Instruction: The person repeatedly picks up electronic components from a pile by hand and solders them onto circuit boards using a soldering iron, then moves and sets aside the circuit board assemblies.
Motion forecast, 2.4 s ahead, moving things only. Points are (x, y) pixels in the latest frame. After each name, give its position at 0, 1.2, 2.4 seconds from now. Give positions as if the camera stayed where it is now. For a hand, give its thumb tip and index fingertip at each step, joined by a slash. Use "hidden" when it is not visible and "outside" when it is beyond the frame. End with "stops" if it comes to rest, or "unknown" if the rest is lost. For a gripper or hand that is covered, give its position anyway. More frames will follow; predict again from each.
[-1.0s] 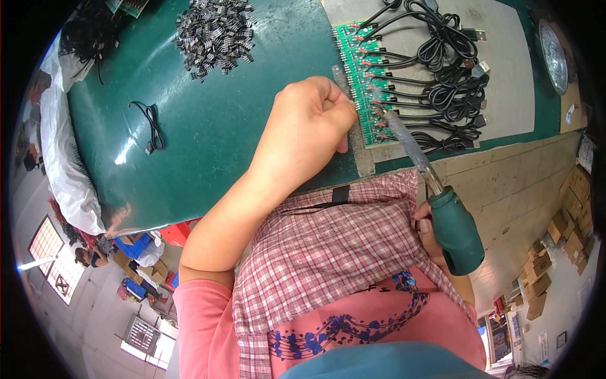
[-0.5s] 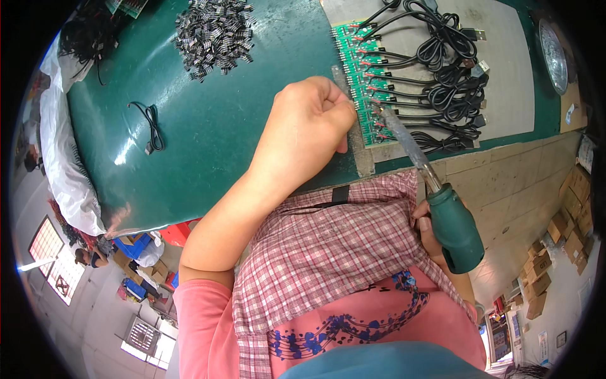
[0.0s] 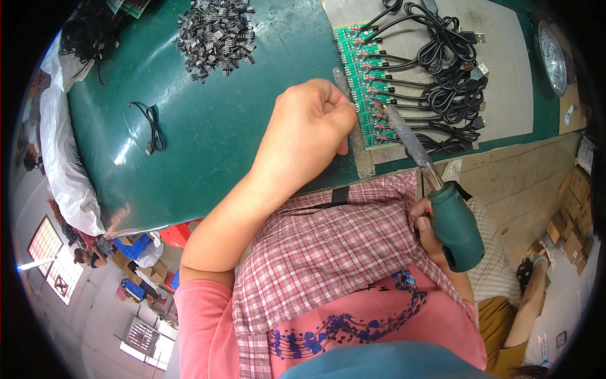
green soldering gun: (447, 203) (447, 172) (420, 119)
left hand: (352, 105)/(346, 118) (215, 79)/(209, 78) (367, 183)/(364, 175)
right hand: (415, 213)/(418, 209) (421, 202)/(422, 183) (386, 180)/(388, 154)

